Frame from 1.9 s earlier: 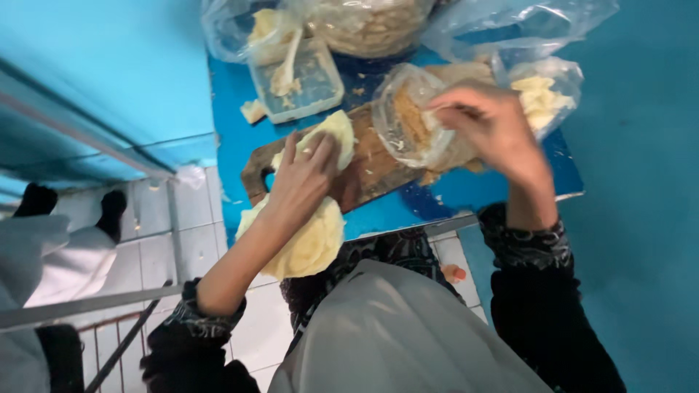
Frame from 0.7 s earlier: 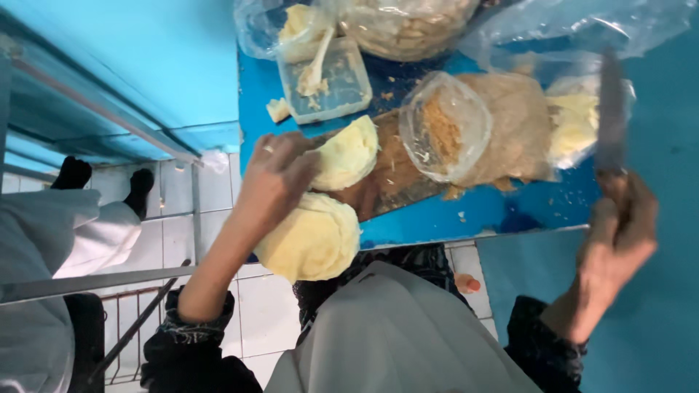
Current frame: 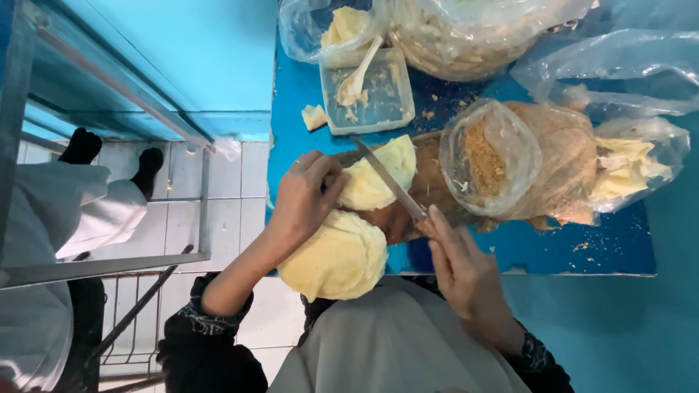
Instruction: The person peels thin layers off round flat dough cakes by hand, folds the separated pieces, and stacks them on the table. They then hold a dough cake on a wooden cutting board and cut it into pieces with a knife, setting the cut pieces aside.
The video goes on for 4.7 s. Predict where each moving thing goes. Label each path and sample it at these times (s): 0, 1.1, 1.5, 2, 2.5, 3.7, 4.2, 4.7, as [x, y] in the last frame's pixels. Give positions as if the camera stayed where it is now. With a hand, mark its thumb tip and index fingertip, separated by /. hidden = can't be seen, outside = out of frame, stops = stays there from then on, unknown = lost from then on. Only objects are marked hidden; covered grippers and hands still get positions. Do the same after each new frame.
wooden-handled knife: [406, 200] [401, 208] [407, 214] [403, 211] [410, 209] [404, 217] stops
left hand: [343, 178]/[335, 175] [353, 189]/[338, 181] [358, 175]/[390, 155] [354, 169]/[382, 156] [350, 170]/[383, 154] [342, 182]/[374, 164] [342, 199]/[371, 171] [343, 193]/[380, 171]
right hand: [431, 242]/[433, 206] [421, 250]/[421, 216] [418, 248]/[419, 214] [416, 245]/[416, 210] [420, 244]/[423, 210] [415, 251]/[417, 217] [416, 255]/[416, 220] [414, 257]/[414, 220]

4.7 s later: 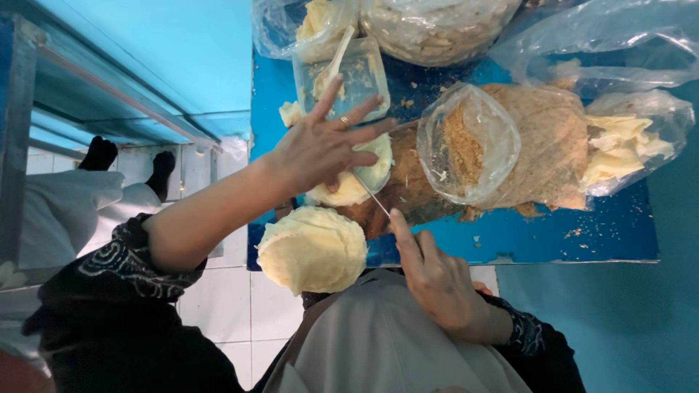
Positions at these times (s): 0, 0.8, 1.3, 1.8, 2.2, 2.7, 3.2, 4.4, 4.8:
wooden-handled knife: [384, 211] [385, 207] [372, 194] [373, 189] [481, 240] [417, 172] [414, 189] stops
folded dough wedge: [341, 191] [335, 186] [334, 182] [337, 178] [338, 174] [342, 167] [336, 168] [307, 131] [337, 153]
folded dough wedge: [377, 159] [371, 156] [373, 153] [374, 148] [373, 143] [375, 138] [374, 144] [338, 133] [336, 113]
left hand: [330, 187]/[366, 162] [327, 178]/[371, 156] [330, 173]/[372, 151] [330, 171]/[374, 147] [332, 165]/[367, 122] [338, 171]/[325, 145] [334, 167]/[322, 142] [319, 134]/[314, 118] [331, 142]/[328, 119]
right hand: [400, 248]/[396, 211] [402, 237]/[391, 203] [401, 233]/[386, 197] [401, 231]/[386, 195] [497, 270]/[496, 231] [413, 213]/[416, 169] [406, 161]/[368, 132] [343, 159]/[336, 128] [344, 146]/[330, 113]

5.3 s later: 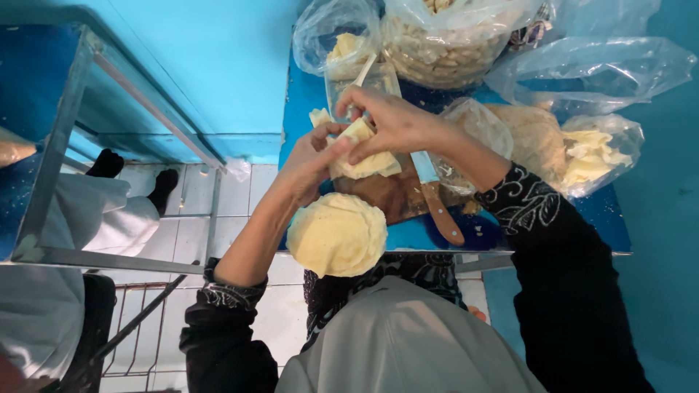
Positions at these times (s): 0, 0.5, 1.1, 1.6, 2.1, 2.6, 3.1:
wooden-handled knife: [428, 181] [428, 181] [428, 181] [428, 181] [428, 181] [431, 179] [533, 214]
folded dough wedge: [360, 164] [288, 56] [321, 62] [325, 61] [309, 67] stops
folded dough wedge: [356, 142] [283, 40] [317, 51] [323, 53] [306, 57] stops
small dough scrap: [390, 168] [381, 159] [375, 161] [355, 71] hidden hidden hidden
left hand: [335, 130]/[352, 133] [273, 37]/[277, 42] [318, 42]/[296, 45] [311, 41]/[307, 33] [273, 167]/[267, 160] [329, 243]/[299, 208] [323, 244]/[300, 231]
right hand: [356, 162]/[343, 111] [383, 173]/[371, 144] [381, 174]/[376, 162] [366, 72]/[357, 61] [352, 224]/[333, 203] [405, 237]/[400, 187] [535, 248]/[550, 216]

